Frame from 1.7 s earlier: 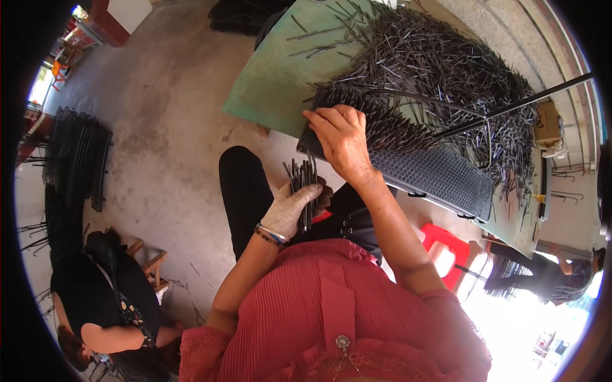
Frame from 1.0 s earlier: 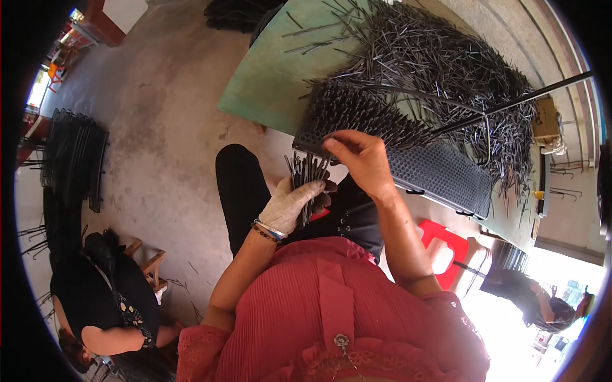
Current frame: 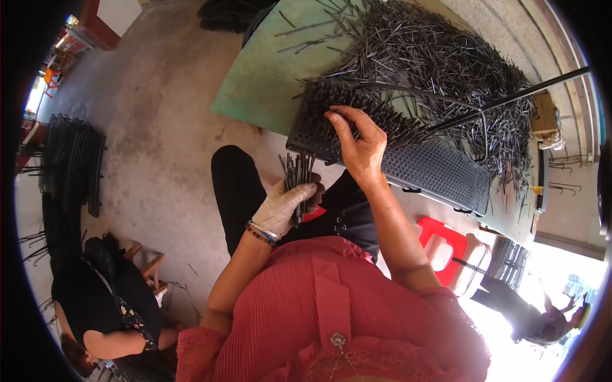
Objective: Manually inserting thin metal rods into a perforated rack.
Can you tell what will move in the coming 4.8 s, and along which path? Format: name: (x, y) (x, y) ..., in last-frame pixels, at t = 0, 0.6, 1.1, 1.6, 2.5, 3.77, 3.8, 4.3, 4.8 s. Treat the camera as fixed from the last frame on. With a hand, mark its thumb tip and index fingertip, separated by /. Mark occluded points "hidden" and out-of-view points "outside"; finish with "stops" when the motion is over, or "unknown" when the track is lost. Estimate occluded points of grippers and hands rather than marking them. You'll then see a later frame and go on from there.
bundle of thin metal rods: (298, 180) (300, 178) (301, 179) (307, 177) (301, 177) (312, 179) stops
right hand: (331, 117)/(334, 108) (319, 128)/(319, 117) (314, 133)/(307, 120) (330, 148)/(328, 147) (335, 134)/(336, 122) (348, 134)/(352, 124) (347, 134)/(351, 124) (343, 137)/(346, 126) (342, 136)/(344, 127)

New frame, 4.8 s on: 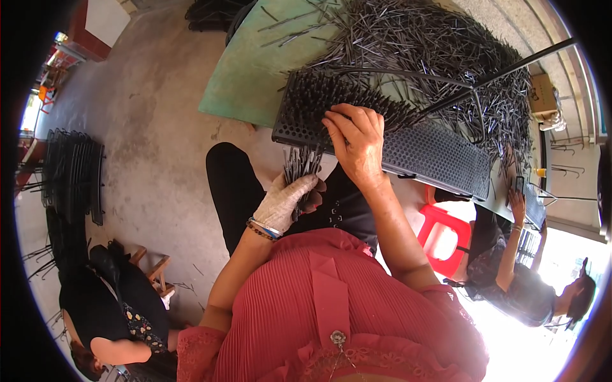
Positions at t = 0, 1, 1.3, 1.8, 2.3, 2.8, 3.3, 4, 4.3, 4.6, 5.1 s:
bundle of thin metal rods: (301, 172) (305, 171) (315, 170) (311, 171) (316, 172) (321, 177) (322, 172) (320, 175) (321, 176) (325, 177) (327, 173)
small pinch of thin metal rods: hidden (340, 164) (374, 124) (360, 131) (360, 134) hidden hidden hidden hidden hidden hidden
left hand: (313, 176)/(316, 178) (323, 171)/(327, 173) (328, 172)/(331, 173) (322, 178)/(326, 173) (329, 179)/(332, 178) (335, 184)/(339, 179) (337, 175)/(340, 170) (334, 179)/(335, 179) (334, 181)/(336, 178) (336, 183)/(339, 182) (338, 182)/(345, 181)
right hand: (328, 125)/(329, 115) (350, 148)/(347, 144) (367, 117)/(371, 111) (346, 121)/(352, 115) (346, 123)/(350, 114) (338, 159)/(338, 156) (374, 121)/(379, 111) (360, 128)/(366, 116) (352, 134)/(352, 120) (359, 127)/(361, 113) (346, 153)/(348, 149)

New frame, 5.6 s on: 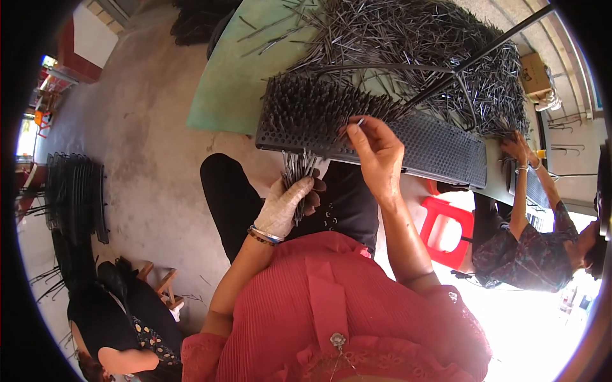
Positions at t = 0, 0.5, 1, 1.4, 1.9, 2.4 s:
bundle of thin metal rods: (298, 176) (295, 177) (299, 179) (297, 178) (287, 176) (281, 179)
left hand: (309, 177)/(315, 177) (302, 179)/(311, 181) (308, 183)/(313, 183) (306, 182)/(310, 185) (301, 181)/(306, 179) (293, 183)/(298, 189)
right hand: (350, 129)/(350, 121) (327, 132)/(329, 121) (322, 137)/(320, 127) (328, 131)/(327, 118) (302, 157)/(309, 147) (311, 133)/(307, 130)

